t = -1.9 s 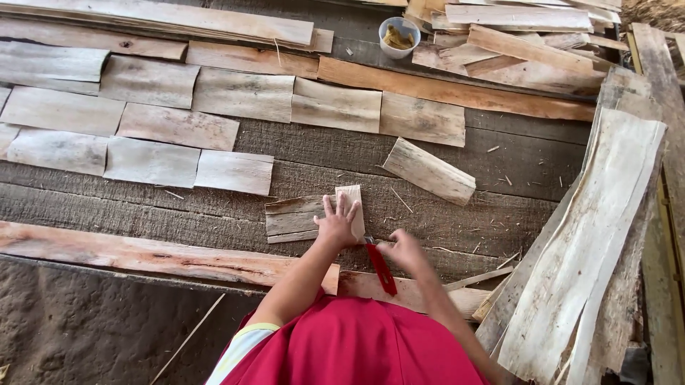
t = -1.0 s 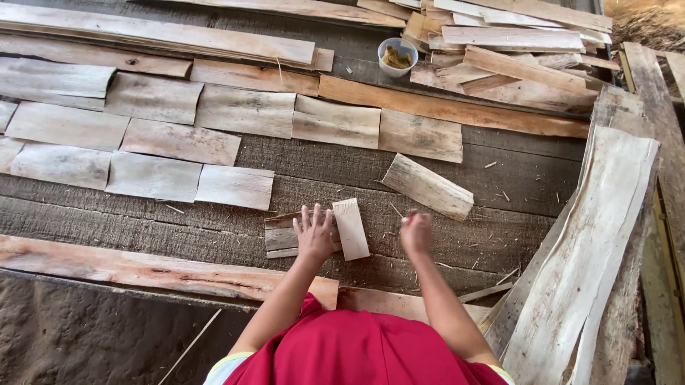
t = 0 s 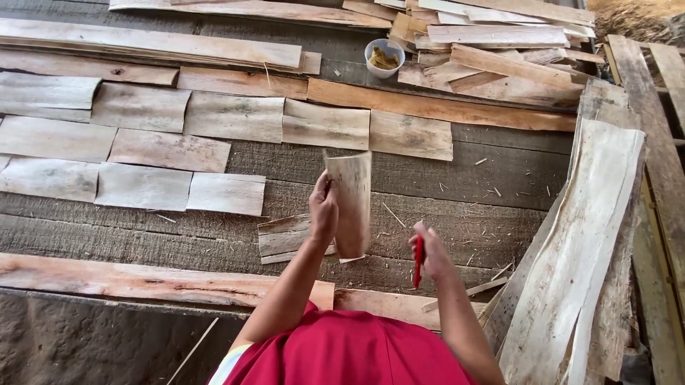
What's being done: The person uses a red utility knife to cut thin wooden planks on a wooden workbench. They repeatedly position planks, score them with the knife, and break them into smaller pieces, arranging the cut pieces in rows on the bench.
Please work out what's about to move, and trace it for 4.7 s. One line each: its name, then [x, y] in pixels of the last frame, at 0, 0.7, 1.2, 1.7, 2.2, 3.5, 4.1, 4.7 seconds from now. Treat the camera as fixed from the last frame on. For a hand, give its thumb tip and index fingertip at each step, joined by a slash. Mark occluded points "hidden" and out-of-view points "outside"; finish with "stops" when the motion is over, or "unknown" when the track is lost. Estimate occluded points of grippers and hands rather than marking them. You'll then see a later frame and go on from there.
red utility knife: [417, 257] [407, 254] [409, 256] [409, 256] hidden [411, 231] [381, 220] [331, 193]
curved mottled wood veneer piece: [350, 205] [328, 246] [331, 247] [332, 247] [332, 257] [364, 188] [330, 178] [280, 163]
left hand: [337, 183]/[335, 168] [359, 223]/[361, 215] [365, 227]/[367, 219] [365, 228]/[369, 220] [368, 233]/[365, 235] [320, 243]/[320, 230] [303, 243]/[305, 227] [271, 204]/[255, 181]
right hand: [415, 226]/[412, 237] [388, 222]/[381, 213] [390, 224]/[385, 218] [391, 223]/[386, 219] [393, 223]/[394, 213] [404, 207]/[409, 205] [373, 196]/[379, 195] [323, 172]/[329, 171]

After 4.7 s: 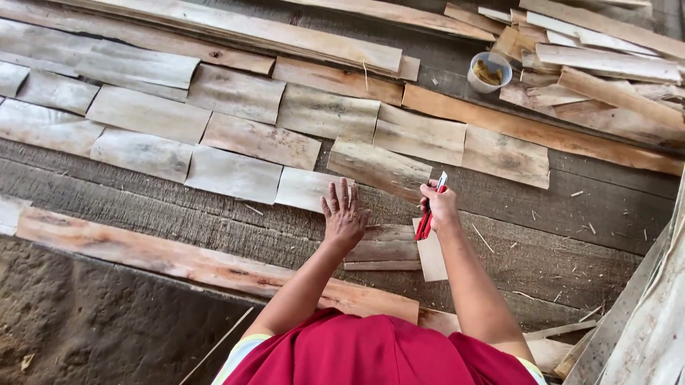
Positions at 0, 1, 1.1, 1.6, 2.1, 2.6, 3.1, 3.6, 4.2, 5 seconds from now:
red utility knife: [430, 209] [415, 192] [416, 194] [415, 192] [413, 189] [411, 179] [411, 175] [409, 179] [405, 185] [436, 206]
curved mottled wood veneer piece: [379, 170] [363, 165] stops
left hand: [369, 212]/[354, 185] [372, 176]/[359, 158] [371, 174]/[360, 158] [370, 174]/[359, 157] [370, 174]/[359, 159] [370, 175]/[359, 159] [371, 179]/[359, 159] [370, 180]/[358, 160] [370, 177]/[358, 159] [368, 181]/[368, 163]
right hand: [421, 185]/[426, 184] [405, 175]/[409, 174] [405, 175]/[409, 174] [404, 176]/[408, 174] [402, 180]/[406, 178] [400, 180]/[405, 178] [401, 179]/[407, 178] [397, 185]/[406, 181] [399, 187]/[404, 176] [425, 215]/[425, 206]

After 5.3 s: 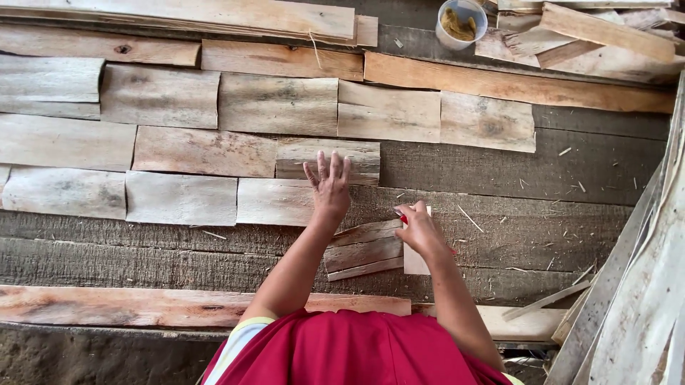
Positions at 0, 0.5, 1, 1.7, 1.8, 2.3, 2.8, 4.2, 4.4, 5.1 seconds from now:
red utility knife: [412, 225] [418, 220] [437, 215] [433, 226] [429, 232] [423, 233] [424, 251] [429, 255] [431, 254] [466, 250]
cracked grey-brown wood veneer piece: [366, 249] [373, 244] [375, 236] [370, 246] [369, 246] [370, 249] [370, 254] [373, 252] [375, 250] [405, 204]
small pale rectangular wood piece: [417, 242] [431, 243] [438, 269] stops
left hand: [331, 195]/[346, 160] [374, 237]/[374, 222] [369, 225]/[375, 217] [368, 236]/[375, 229] [367, 235]/[374, 227] [336, 263]/[324, 253] [328, 270]/[315, 258] [337, 267]/[328, 256] [338, 262]/[329, 252] [360, 211]/[354, 204]
right hand: [397, 237]/[394, 215] [413, 233]/[414, 217] [427, 229]/[425, 213] [422, 243]/[424, 234] [422, 252]/[424, 240] [415, 244]/[412, 225] [411, 269]/[422, 250] [412, 268]/[427, 246] [412, 269]/[426, 247] [459, 218]/[458, 220]

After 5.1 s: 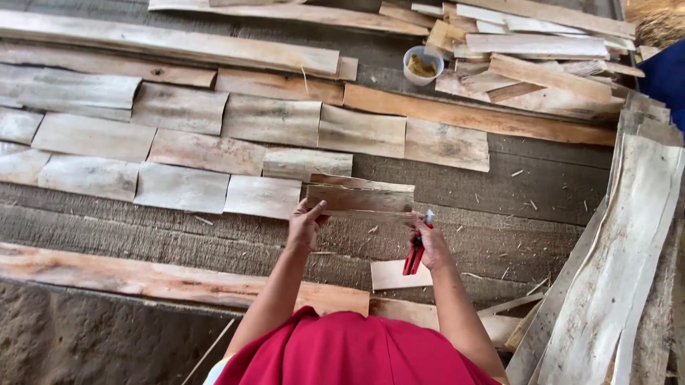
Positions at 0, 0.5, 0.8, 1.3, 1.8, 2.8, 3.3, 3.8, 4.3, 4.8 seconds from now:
red utility knife: [417, 246] [465, 215] [427, 228] [447, 221] [465, 214] [438, 201] [436, 202] [434, 207] [433, 205] [424, 192]
cracked grey-brown wood veneer piece: [361, 197] [422, 173] [426, 175] [412, 193] [407, 199] [400, 203] [398, 205] [399, 203] stops
left hand: [324, 202]/[320, 196] [385, 164]/[381, 158] [385, 167]/[381, 161] [366, 183]/[365, 178] [365, 187]/[363, 182] [377, 219]/[378, 201] [385, 208]/[376, 184] [386, 207]/[376, 184] [389, 211]/[389, 194] [391, 211]/[390, 193]
right hand: [410, 215]/[412, 219] [493, 179]/[477, 182] [414, 206]/[420, 207] [418, 218]/[428, 207] [431, 195]/[432, 184] [432, 205]/[432, 195] [421, 196]/[419, 192] [415, 202]/[417, 196] [413, 199]/[415, 194] [418, 200]/[421, 188]

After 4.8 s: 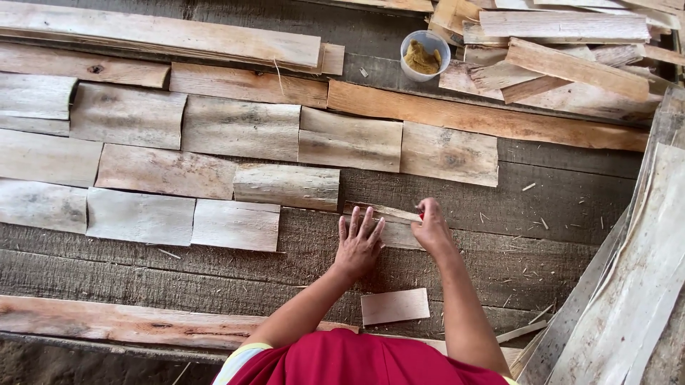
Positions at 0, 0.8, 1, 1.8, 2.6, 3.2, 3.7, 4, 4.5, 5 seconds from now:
red utility knife: [422, 216] [450, 252] [451, 250] [452, 240] [456, 200] [456, 220] [447, 235] stops
cracked grey-brown wood veneer piece: [391, 225] [393, 227] [394, 226] [395, 223] [394, 207] stops
left hand: [384, 244]/[383, 220] [380, 244]/[383, 220] [381, 244]/[383, 220] [381, 240]/[383, 217] [382, 221]/[382, 198] [387, 218]/[383, 190] [387, 214]/[382, 188] [387, 214]/[383, 187] [387, 214]/[382, 187] [396, 228]/[384, 188]
right hand: [414, 226]/[418, 212] [438, 226]/[446, 229] [439, 224]/[446, 227] [442, 211]/[447, 215] [441, 199]/[448, 202] [440, 224]/[446, 219] [434, 236]/[442, 222] [434, 239]/[445, 230] stops

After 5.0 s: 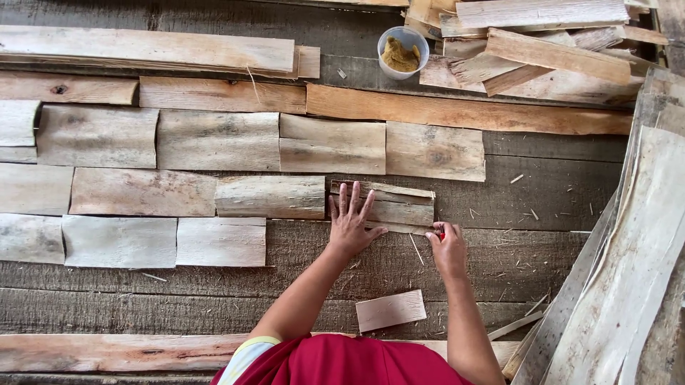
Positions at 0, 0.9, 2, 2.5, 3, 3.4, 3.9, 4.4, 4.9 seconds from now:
red utility knife: [441, 236] [440, 231] [435, 233] [434, 233] [435, 228] [448, 228] [444, 222] stops
left hand: [386, 232]/[372, 192] [382, 220]/[371, 188] [384, 222]/[373, 190] [385, 221]/[373, 190] [388, 229]/[374, 191] [387, 227]/[373, 190] [387, 226]/[373, 189] [386, 221]/[373, 186] [384, 215]/[371, 185]
right hand: [426, 238]/[435, 228] [422, 222]/[432, 218] [429, 241]/[430, 229] [427, 240]/[429, 227] [429, 234]/[432, 220] [429, 208]/[435, 210] [430, 205]/[434, 203] [430, 204]/[435, 201] [427, 203]/[431, 197]

